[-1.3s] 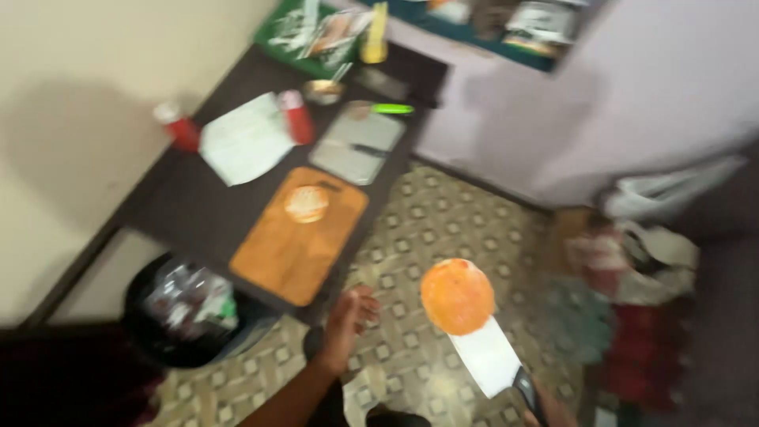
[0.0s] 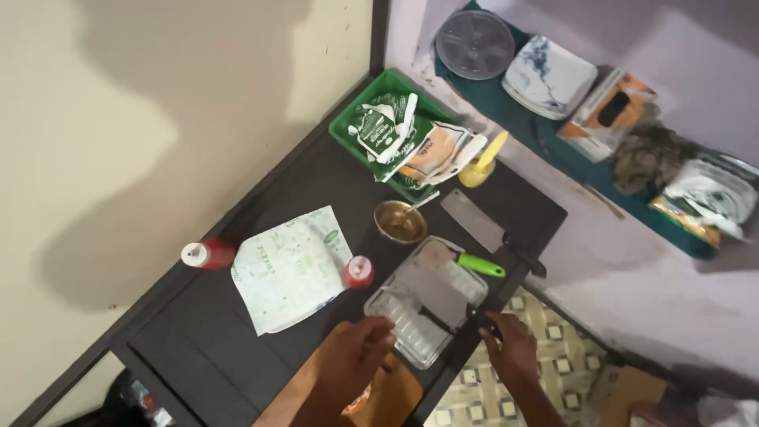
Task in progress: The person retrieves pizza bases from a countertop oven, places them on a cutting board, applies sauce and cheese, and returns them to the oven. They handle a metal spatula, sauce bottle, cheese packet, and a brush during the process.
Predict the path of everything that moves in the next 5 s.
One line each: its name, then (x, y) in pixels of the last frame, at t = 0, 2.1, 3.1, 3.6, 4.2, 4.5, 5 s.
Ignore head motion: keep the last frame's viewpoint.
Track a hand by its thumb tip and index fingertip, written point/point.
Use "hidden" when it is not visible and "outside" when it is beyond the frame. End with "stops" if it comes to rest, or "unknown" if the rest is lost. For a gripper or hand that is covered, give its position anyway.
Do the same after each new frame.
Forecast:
crumpled green and white sauce pouch: hidden outside outside (449, 348) (383, 93) (380, 111) (380, 111)
flat green and white packet: hidden hidden hidden (329, 174) (366, 139) (366, 141) (393, 141)
right hand: (483, 328)/(490, 313) outside outside (456, 360)/(433, 336) (398, 82)/(384, 74) (430, 120)/(423, 105) (424, 211)/(427, 212)

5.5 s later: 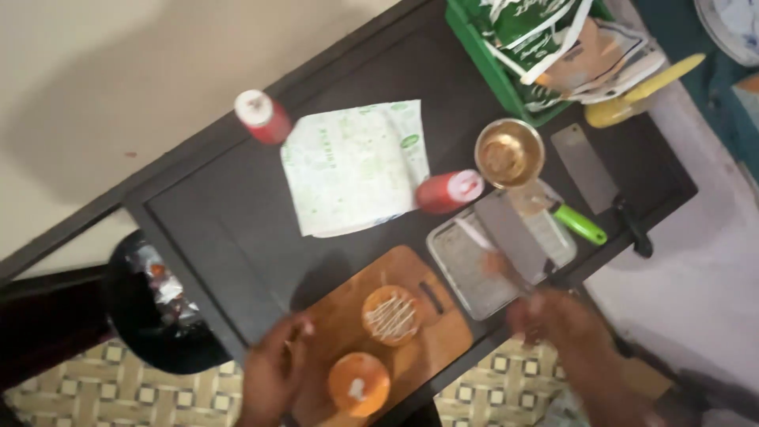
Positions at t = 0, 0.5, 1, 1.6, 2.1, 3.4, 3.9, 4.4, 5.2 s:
top bun half: (358, 383) (351, 383) (355, 377) (349, 374) (341, 370) hidden (433, 355) (432, 329) (389, 309)
metal spoon: (512, 279) (392, 389) (382, 385) (398, 396) (397, 383) (561, 167) (531, 170) stops
left hand: (302, 327)/(305, 315) outside/(327, 351) (354, 415)/(334, 349) (346, 403)/(332, 350) (332, 407)/(331, 347) unknown
right hand: (536, 303)/(524, 308) (406, 405)/(410, 401) (401, 404)/(400, 401) (411, 408)/(406, 406) (408, 403)/(410, 396) (577, 189)/(572, 188) (504, 335)/(488, 299) (422, 362)/(444, 307) (388, 350)/(394, 319)

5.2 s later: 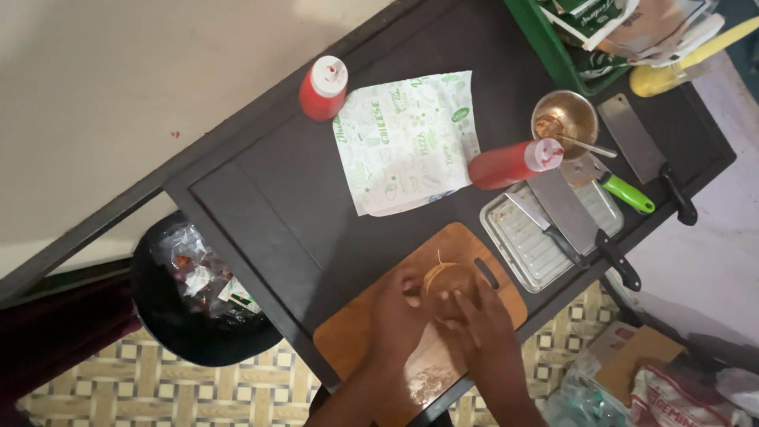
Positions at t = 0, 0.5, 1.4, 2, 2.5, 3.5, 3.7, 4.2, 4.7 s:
top bun half: (448, 285) (445, 284) (443, 280) (456, 288) (456, 288) (452, 295) (454, 294) (455, 296) (461, 296)
yellow basting brush: (712, 47) (712, 47) (712, 47) (709, 44) outside (503, 319) (525, 359) (505, 341) (493, 338)
left hand: (440, 297)/(420, 274) (439, 295)/(418, 276) (430, 293)/(413, 275) (448, 271)/(424, 248) (389, 288)/(372, 276) (451, 333)/(431, 291) (451, 333)/(431, 292) (445, 330)/(428, 295) (421, 323)/(421, 299)
right hand: (453, 325)/(459, 294) (450, 321)/(454, 294) (449, 319)/(451, 287) (696, 55)/(721, 44) outside (526, 334)/(519, 316) (532, 362)/(529, 349) (514, 358)/(507, 350) (515, 351)/(493, 337)

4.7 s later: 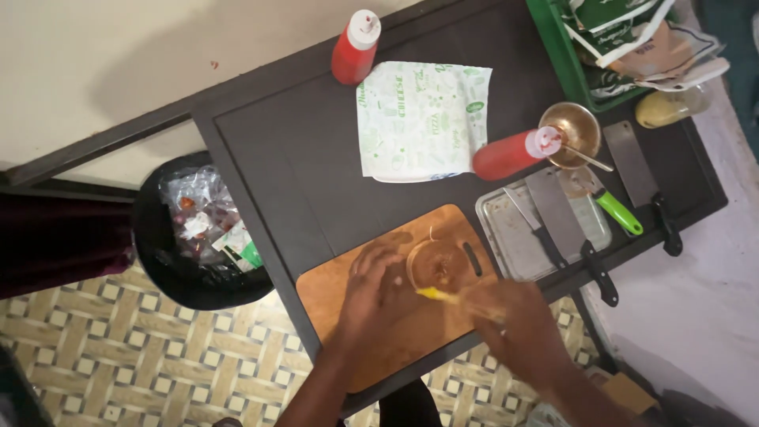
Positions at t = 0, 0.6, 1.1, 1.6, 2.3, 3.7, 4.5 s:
yellow basting brush: (460, 304) (480, 255) (486, 280) (462, 309) (480, 321) (437, 316) (731, 202)
left hand: (395, 282)/(400, 258) (391, 293)/(409, 262) (395, 293)/(409, 264) (402, 298)/(408, 264) (395, 288)/(405, 265) (387, 280)/(390, 252) (384, 264)/(390, 232)
right hand: (479, 324)/(460, 307) (495, 254)/(494, 248) (505, 285)/(504, 279) (474, 318)/(478, 310) (481, 348)/(475, 333) (461, 350)/(435, 330) (748, 223)/(728, 219)

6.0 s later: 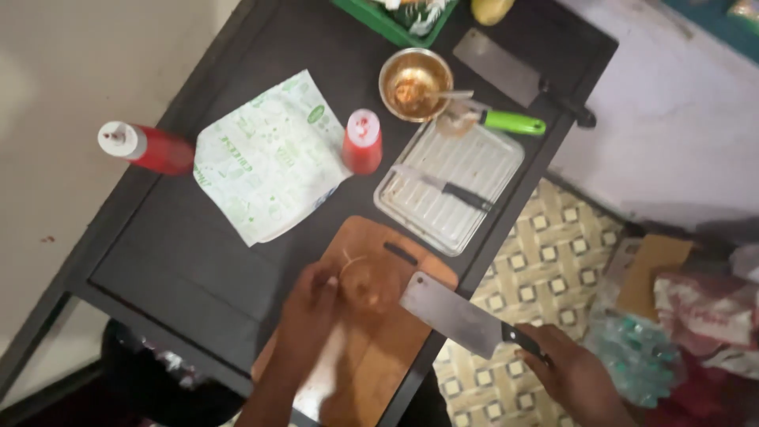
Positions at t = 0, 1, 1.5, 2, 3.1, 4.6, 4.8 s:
top bun half: (370, 285) (588, 410) outside outside outside outside outside
bottom bun half with toppings: hidden (568, 404) outside outside hidden hidden hidden
steel cleaver with riveted black handle: (463, 318) outside outside outside outside outside outside
left hand: (331, 281)/(330, 267) (513, 303)/(512, 297) outside outside outside outside outside
right hand: (524, 352)/(526, 324) outside outside outside outside outside outside

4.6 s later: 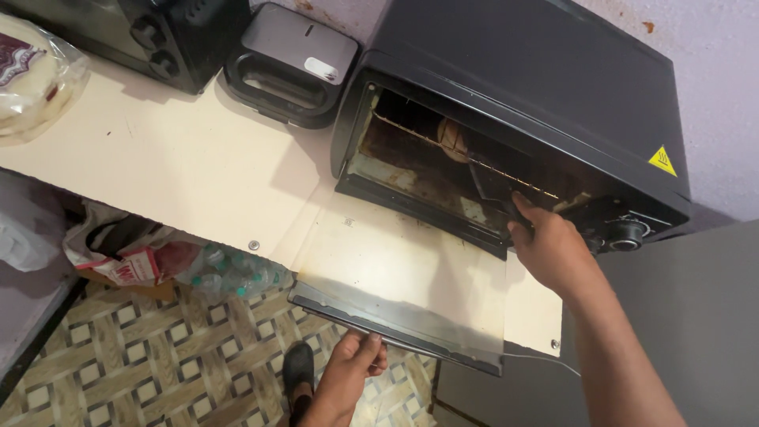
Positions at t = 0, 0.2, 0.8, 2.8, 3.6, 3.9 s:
steel cleaver with riveted black handle: (496, 192) (493, 190) (508, 221) (387, 238) outside outside
glass oven door with handle: (403, 285) (401, 282) (401, 281) (455, 168) hidden hidden
left hand: (374, 336)/(381, 342) (375, 336)/(381, 341) (373, 330)/(377, 340) (314, 349)/(313, 343) outside outside
right hand: (514, 226)/(520, 193) (515, 225)/(520, 193) (530, 289)/(543, 256) (429, 301)/(424, 286) outside outside

